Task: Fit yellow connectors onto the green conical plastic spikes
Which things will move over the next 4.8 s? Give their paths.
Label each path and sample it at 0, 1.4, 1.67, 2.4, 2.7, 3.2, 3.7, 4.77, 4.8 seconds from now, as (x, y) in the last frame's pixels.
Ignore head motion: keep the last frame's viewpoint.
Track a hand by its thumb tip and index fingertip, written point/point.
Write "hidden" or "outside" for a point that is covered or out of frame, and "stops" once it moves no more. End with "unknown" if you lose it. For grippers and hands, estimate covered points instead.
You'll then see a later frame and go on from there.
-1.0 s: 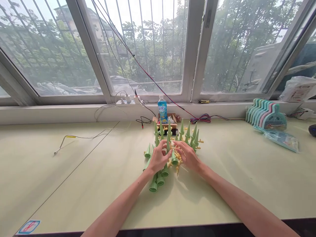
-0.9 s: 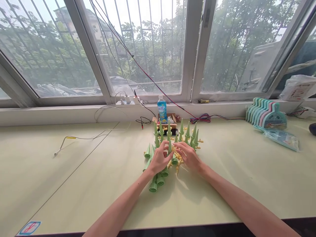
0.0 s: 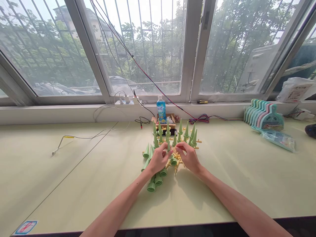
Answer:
left hand: (174, 151)/(171, 152) (172, 148)/(168, 153) (172, 149)/(168, 154) (171, 148)/(168, 153) (171, 149)/(172, 153) (165, 143)/(168, 144) (171, 148)/(171, 146) (164, 143)/(169, 158) (165, 143)/(169, 159)
right hand: (177, 148)/(176, 149) (177, 148)/(177, 152) (176, 147)/(180, 155) (174, 150)/(173, 152) (175, 151)/(177, 157) (177, 148)/(176, 152) stops

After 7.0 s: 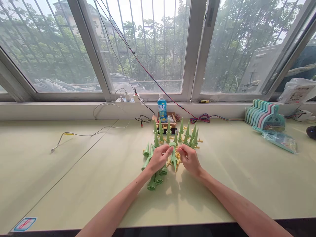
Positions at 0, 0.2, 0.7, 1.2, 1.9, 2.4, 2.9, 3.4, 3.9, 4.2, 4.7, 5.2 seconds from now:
green conical plastic spike: (173, 153) (173, 151) (175, 147) (172, 148) (173, 145) (175, 145) (173, 151) (175, 150) (177, 148) (175, 148) (173, 152) (173, 145)
left hand: (173, 148)/(169, 156) (175, 151)/(171, 155) (174, 150)/(177, 143) (168, 143)/(167, 154) (174, 149)/(175, 150) (174, 149)/(175, 145) (173, 146)/(169, 157) (176, 150)/(173, 151) (174, 151)/(178, 146) (172, 149)/(174, 145) (174, 147)/(173, 154) (175, 149)/(175, 152)

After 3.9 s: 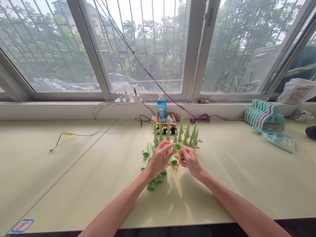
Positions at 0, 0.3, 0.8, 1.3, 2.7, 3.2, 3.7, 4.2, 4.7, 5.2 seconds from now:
green conical plastic spike: (177, 148) (175, 148) (173, 152) (173, 145) (174, 155) (175, 155) (175, 154) (172, 154) stops
left hand: (174, 151)/(177, 146) (172, 149)/(174, 145) (174, 147)/(173, 154) (174, 150)/(175, 152) (174, 148)/(172, 149) (176, 149)/(172, 149) (175, 150)/(174, 147) (175, 147)/(175, 145) (175, 148)/(176, 149) (175, 148)/(176, 151)

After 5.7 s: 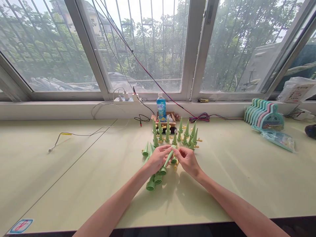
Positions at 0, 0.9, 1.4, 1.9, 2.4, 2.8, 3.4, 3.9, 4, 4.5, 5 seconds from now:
green conical plastic spike: (170, 155) (173, 145) (172, 148) (172, 149) (172, 149) (167, 148) (164, 149) (165, 150) (165, 149) hidden hidden
left hand: (174, 147)/(175, 150) (176, 148)/(178, 145) (174, 146)/(174, 153) (174, 147)/(173, 156) (174, 147)/(173, 155) (167, 141)/(168, 147) (164, 145)/(163, 150) (165, 146)/(165, 147) (166, 145)/(165, 143) (170, 155)/(167, 158) (167, 156)/(167, 158)
right hand: (174, 149)/(179, 159) (178, 146)/(183, 159) (172, 154)/(177, 161) (173, 156)/(177, 163) (173, 155)/(177, 162) (171, 154)/(174, 156) (169, 159)/(167, 159) (170, 158)/(169, 159) (170, 158)/(170, 158) (174, 153)/(171, 156) (174, 153)/(172, 156)

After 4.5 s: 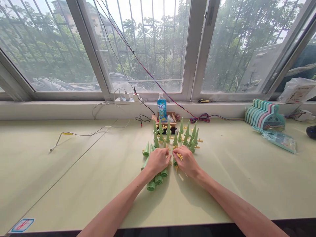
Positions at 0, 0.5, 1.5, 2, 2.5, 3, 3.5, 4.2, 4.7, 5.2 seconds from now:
left hand: (170, 155)/(168, 158) (168, 156)/(167, 159) (175, 151)/(173, 155) (174, 153)/(177, 150) (171, 151)/(175, 152) (170, 149)/(172, 150) (165, 146)/(166, 143) (165, 146)/(166, 147) stops
right hand: (174, 153)/(172, 157) (175, 153)/(173, 157) (174, 155)/(171, 152) (176, 152)/(175, 149) (176, 149)/(175, 151) (177, 149)/(176, 151) (178, 148)/(175, 149) stops

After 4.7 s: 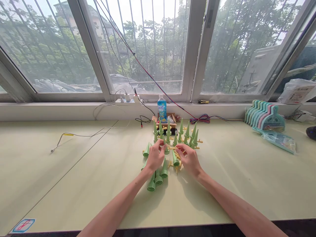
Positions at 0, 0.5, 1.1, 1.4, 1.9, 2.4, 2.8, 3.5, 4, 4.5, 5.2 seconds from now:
left hand: (166, 145)/(166, 146) (167, 145)/(167, 146) (170, 147)/(169, 147) (171, 146)/(169, 148) (172, 148)/(171, 149) (171, 146)/(169, 146) (172, 147)/(171, 148) (173, 149)/(172, 148) (171, 146)/(170, 147) (173, 149)/(172, 149) (173, 149)/(171, 150)
right hand: (178, 149)/(175, 149) (177, 149)/(174, 149) (175, 150)/(173, 151) (175, 150)/(173, 153) (176, 149)/(180, 160) (174, 151)/(173, 153) (175, 150)/(178, 161) (175, 150)/(179, 160) (175, 151)/(175, 153) (177, 150)/(182, 158) (175, 151)/(176, 157)

